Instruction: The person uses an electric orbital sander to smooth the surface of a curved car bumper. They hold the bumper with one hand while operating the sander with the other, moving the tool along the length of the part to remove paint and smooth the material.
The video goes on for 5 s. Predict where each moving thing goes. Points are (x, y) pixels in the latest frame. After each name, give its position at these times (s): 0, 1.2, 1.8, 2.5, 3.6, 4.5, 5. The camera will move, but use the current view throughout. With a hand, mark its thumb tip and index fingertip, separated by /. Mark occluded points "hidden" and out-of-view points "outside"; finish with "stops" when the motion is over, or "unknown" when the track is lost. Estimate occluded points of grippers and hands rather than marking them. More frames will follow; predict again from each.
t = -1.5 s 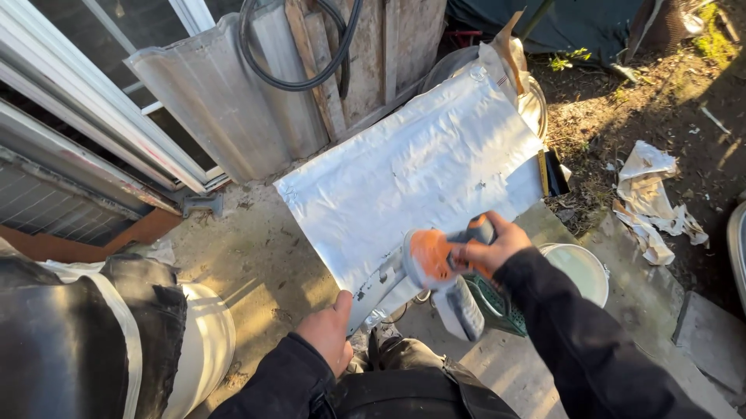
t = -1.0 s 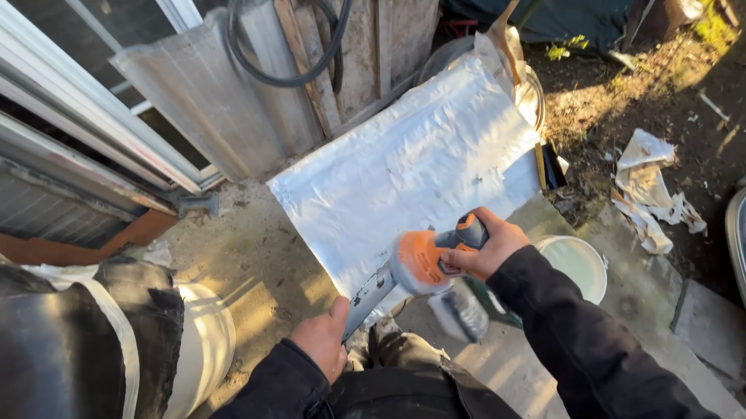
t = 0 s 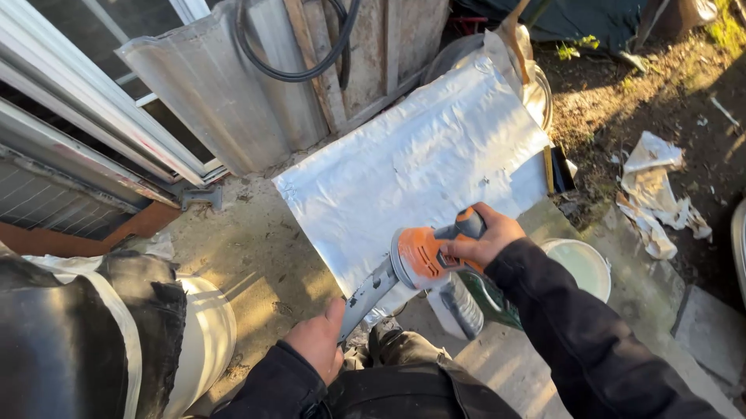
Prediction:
orange and grey orbital sander: (434, 253) (442, 264) (418, 261) (416, 258) (424, 252) (414, 268) (419, 249)
curved grey bumper piece: (373, 290) (377, 297) (366, 294) (363, 290) (366, 275) (359, 288) (364, 277)
left hand: (334, 345)/(333, 316) (332, 342)/(339, 312) (346, 344)/(338, 306) (348, 338)/(339, 298) (346, 331)/(337, 290) stops
right hand: (445, 248)/(463, 218) (456, 271)/(474, 236) (431, 278)/(453, 239) (431, 270)/(455, 227) (436, 259)/(457, 224) (427, 284)/(450, 243) (432, 255)/(455, 219)

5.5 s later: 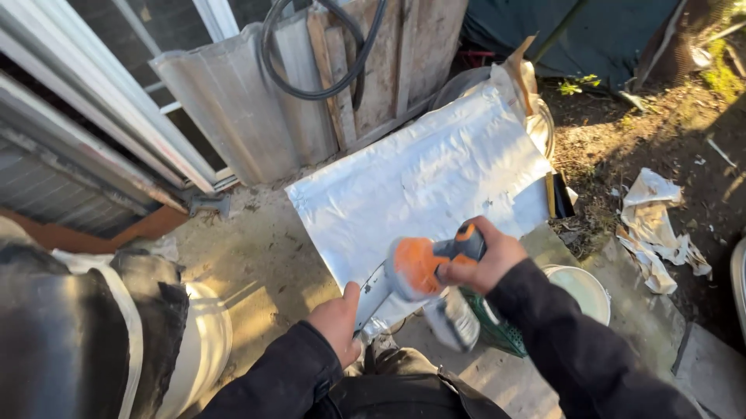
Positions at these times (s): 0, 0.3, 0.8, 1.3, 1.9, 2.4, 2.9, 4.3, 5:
orange and grey orbital sander: (428, 265) (432, 258) (424, 266) (430, 276) (428, 260) (422, 274) (425, 291) (444, 266) (438, 273)
right hand: (443, 273)/(460, 239) (445, 264)/(466, 230) (440, 279)/(460, 236) (444, 290)/(462, 251) (440, 272)/(466, 229) (433, 289)/(457, 246) (443, 312)/(456, 265) (457, 280)/(472, 237) (453, 289)/(467, 244)

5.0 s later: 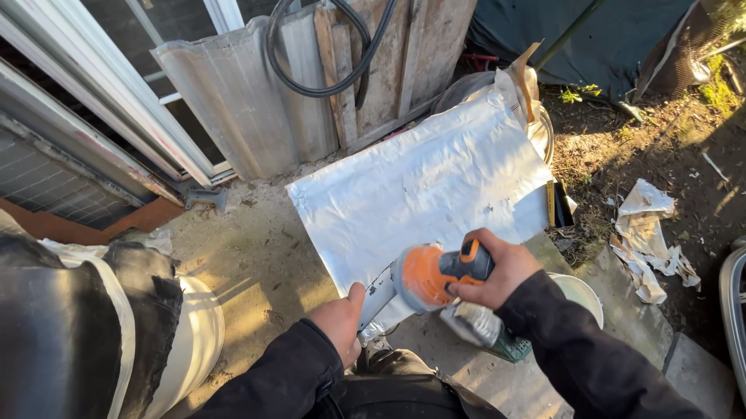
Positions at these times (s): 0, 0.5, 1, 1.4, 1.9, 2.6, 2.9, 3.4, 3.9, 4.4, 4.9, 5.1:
orange and grey orbital sander: (438, 275) (437, 266) (443, 264) (423, 272) (423, 283) (425, 279) (424, 282) (442, 268) (423, 278) (437, 266) (425, 271) (421, 273)
curved grey bumper piece: (380, 292) (381, 293) (381, 287) (368, 297) (365, 295) (370, 285) (368, 284) (378, 276) (369, 289) (381, 288) (375, 293) (373, 293)
left hand: (349, 335)/(352, 304) (351, 341)/(353, 305) (349, 343)/(347, 304) (350, 341)/(346, 302) (351, 338)/(345, 297) (349, 334)/(344, 295) (349, 334)/(344, 292) (350, 331)/(346, 288) (361, 330)/(348, 292) (355, 339)/(352, 299) stops
right hand: (453, 290)/(467, 246) (449, 277)/(471, 240) (457, 268)/(476, 238) (437, 291)/(457, 246) (435, 306)/(455, 263) (442, 297)/(460, 255) (438, 301)/(458, 260) (454, 280)/(475, 244) (437, 296)/(456, 252) (449, 278)/(469, 237) (438, 286)/(453, 237) (437, 288)/(449, 237)

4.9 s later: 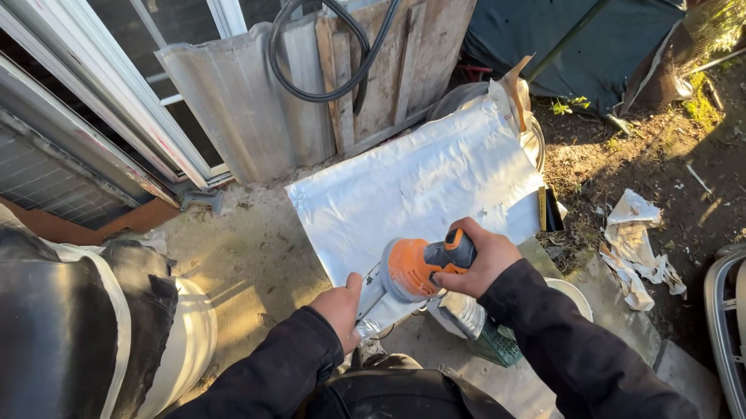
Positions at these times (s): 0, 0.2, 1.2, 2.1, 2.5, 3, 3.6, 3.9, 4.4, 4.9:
orange and grey orbital sander: (424, 267) (421, 268) (419, 270) (415, 280) (423, 275) (414, 279) (418, 284) (422, 277) (413, 284) (420, 285)
curved grey bumper piece: (374, 289) (372, 289) (375, 293) (375, 302) (378, 293) (377, 300) (375, 296) (377, 294) (374, 305) (374, 293)
right hand: (437, 281)/(453, 235) (436, 283)/(449, 234) (432, 289)/(445, 241) (430, 302)/(438, 247) (435, 297)/(445, 241) (429, 303)/(439, 245) (433, 308)/(444, 251) (435, 298)/(449, 248) (430, 309)/(442, 252) (434, 311)/(448, 254)

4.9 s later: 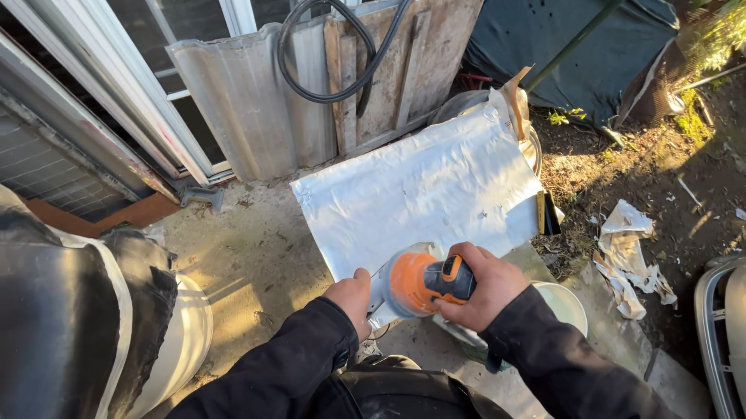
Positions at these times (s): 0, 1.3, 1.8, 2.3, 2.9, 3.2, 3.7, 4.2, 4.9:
orange and grey orbital sander: (424, 280) (421, 274) (423, 263) (422, 270) (423, 268) (421, 265) (422, 258) (423, 252) (429, 254)
right hand: (437, 306)/(451, 250) (431, 296)/(444, 240) (434, 281)/(450, 234) (435, 285)/(446, 235) (437, 281)/(451, 236) (434, 279)/(448, 233) (434, 269)/(448, 228) (434, 260)/(447, 220) (436, 265)/(451, 223)

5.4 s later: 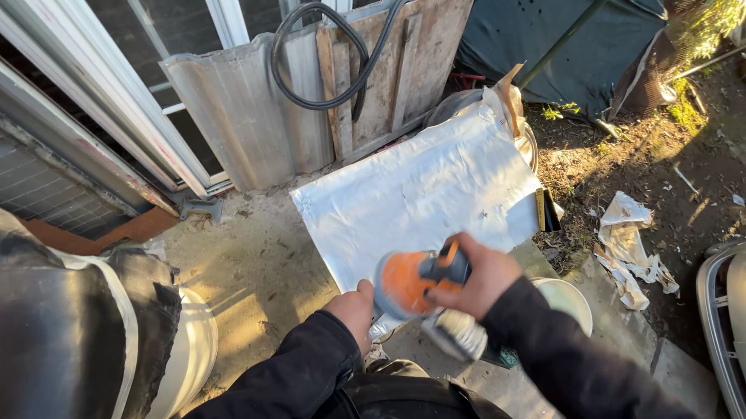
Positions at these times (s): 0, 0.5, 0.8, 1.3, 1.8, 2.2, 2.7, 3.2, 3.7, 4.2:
orange and grey orbital sander: (418, 279) (429, 273) (423, 279) (433, 252) (419, 272) (417, 274) (423, 281) (421, 274) (412, 273) (423, 260)
curved grey bumper piece: (377, 303) (377, 296) (372, 295) (386, 286) (375, 299) (377, 301) (380, 296) (380, 302) (381, 306) (387, 293)
right hand: (433, 297)/(449, 251) (438, 291)/(458, 247) (437, 297)/(453, 252) (444, 256)/(457, 225) (434, 285)/(444, 238) (431, 295)/(445, 249) (439, 304)/(444, 249) (435, 292)/(440, 240) (427, 292)/(430, 238) (431, 279)/(442, 228)

